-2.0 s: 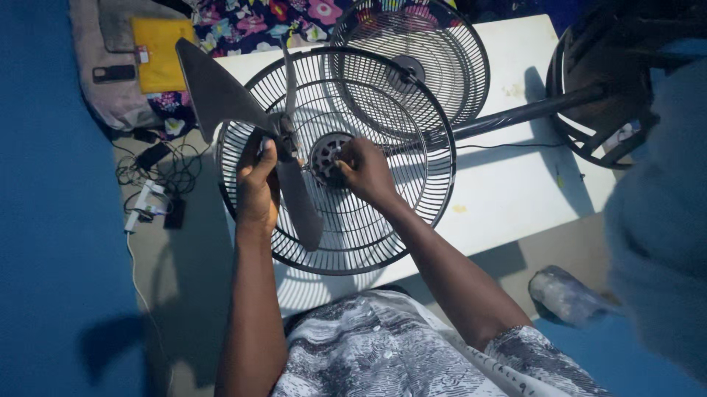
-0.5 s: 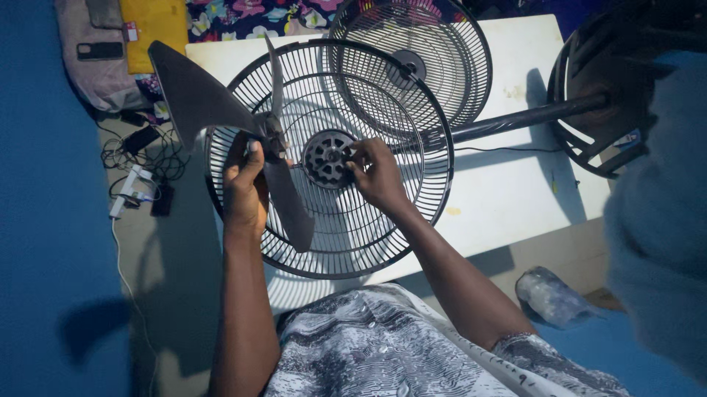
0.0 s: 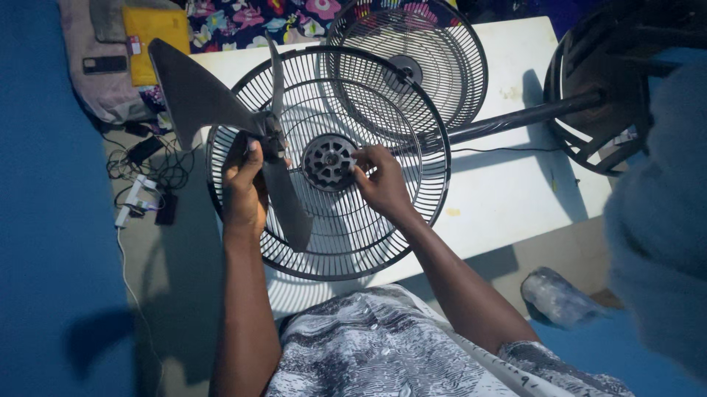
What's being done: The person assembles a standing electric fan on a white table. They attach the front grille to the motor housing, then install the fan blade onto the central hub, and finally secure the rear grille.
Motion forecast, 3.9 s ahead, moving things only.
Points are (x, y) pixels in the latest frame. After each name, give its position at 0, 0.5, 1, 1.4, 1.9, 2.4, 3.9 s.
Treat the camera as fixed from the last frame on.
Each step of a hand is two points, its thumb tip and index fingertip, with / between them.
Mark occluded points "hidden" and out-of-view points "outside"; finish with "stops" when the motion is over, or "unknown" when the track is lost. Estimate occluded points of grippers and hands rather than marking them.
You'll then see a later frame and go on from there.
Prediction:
black three-blade fan propeller: (265, 135) (267, 134) (274, 121) (281, 119) (292, 132) (296, 144) (317, 155)
left hand: (254, 143)/(274, 143) (235, 140)/(273, 123) (268, 132)/(276, 126) (288, 131)/(267, 109) (308, 142)/(271, 120) (320, 157)/(282, 133) (336, 163)/(303, 139)
right hand: (351, 168)/(353, 156) (350, 154)/(352, 147) (358, 164)/(356, 156) (374, 165)/(373, 158) (393, 175)/(390, 166) (399, 177)/(397, 172) (359, 194)/(361, 188)

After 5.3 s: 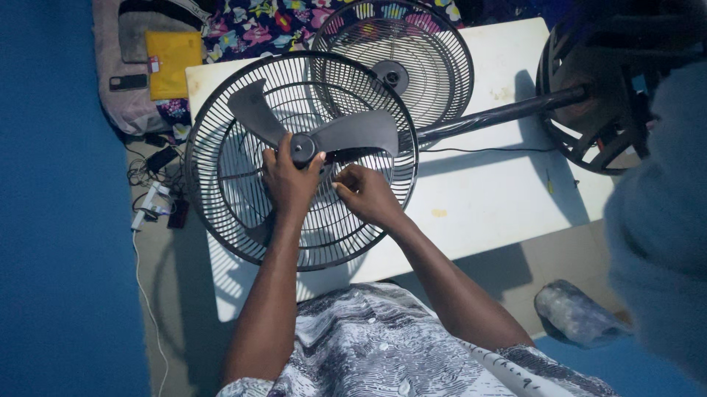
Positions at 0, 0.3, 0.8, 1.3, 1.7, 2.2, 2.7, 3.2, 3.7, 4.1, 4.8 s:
black three-blade fan propeller: (302, 147) (307, 147) (322, 144) (320, 138) (319, 139) (317, 137) stops
left hand: (322, 157)/(288, 133) (305, 167)/(280, 145) (304, 149)/(310, 154) (301, 134)/(318, 145) (306, 140)/(313, 147) (305, 137)/(313, 147) (306, 136)/(313, 145) (306, 136)/(310, 146) stops
right hand: (334, 186)/(338, 180) (333, 174)/(337, 165) (316, 159)/(324, 127) (315, 153)/(320, 121) (311, 156)/(320, 120) (312, 156)/(319, 119) stops

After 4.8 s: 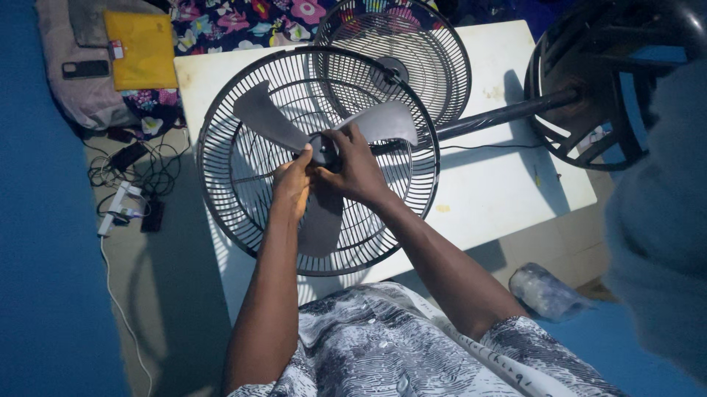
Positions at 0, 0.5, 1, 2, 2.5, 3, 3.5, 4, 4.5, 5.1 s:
left hand: (308, 148)/(316, 161) (313, 148)/(309, 164) (314, 148)/(306, 168) (314, 150)/(310, 167) (317, 149)/(305, 168) (317, 146)/(307, 165) (321, 153)/(313, 171) (288, 140)/(279, 144) (282, 139)/(277, 136) (319, 151)/(306, 147)
right hand: (320, 173)/(326, 130) (317, 172)/(328, 128) (317, 171)/(327, 128) (316, 176)/(321, 130) (317, 175)/(325, 130) (316, 171)/(332, 132) (344, 164)/(329, 127) (343, 182)/(350, 146) (352, 177)/(364, 151) (357, 171)/(359, 139)

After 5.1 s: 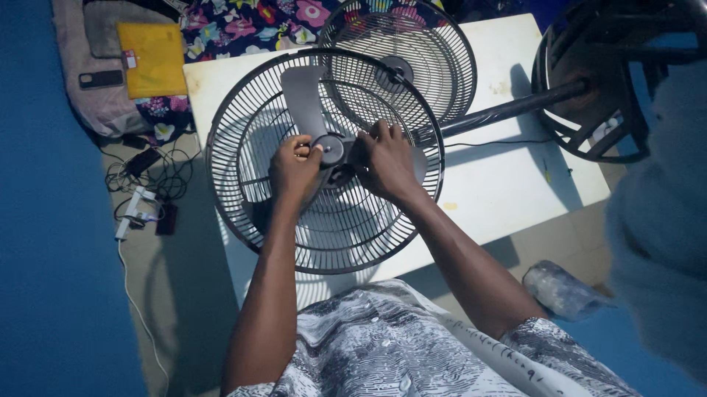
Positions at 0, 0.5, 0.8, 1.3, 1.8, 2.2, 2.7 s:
left hand: (318, 150)/(306, 146) (316, 157)/(310, 170) (318, 160)/(310, 168) (316, 157)/(319, 162) (316, 157)/(319, 165) (315, 157)/(317, 163) (314, 152)/(319, 159)
right hand: (357, 169)/(358, 137) (323, 177)/(322, 141) (325, 175)/(321, 144) (327, 178)/(317, 144) stops

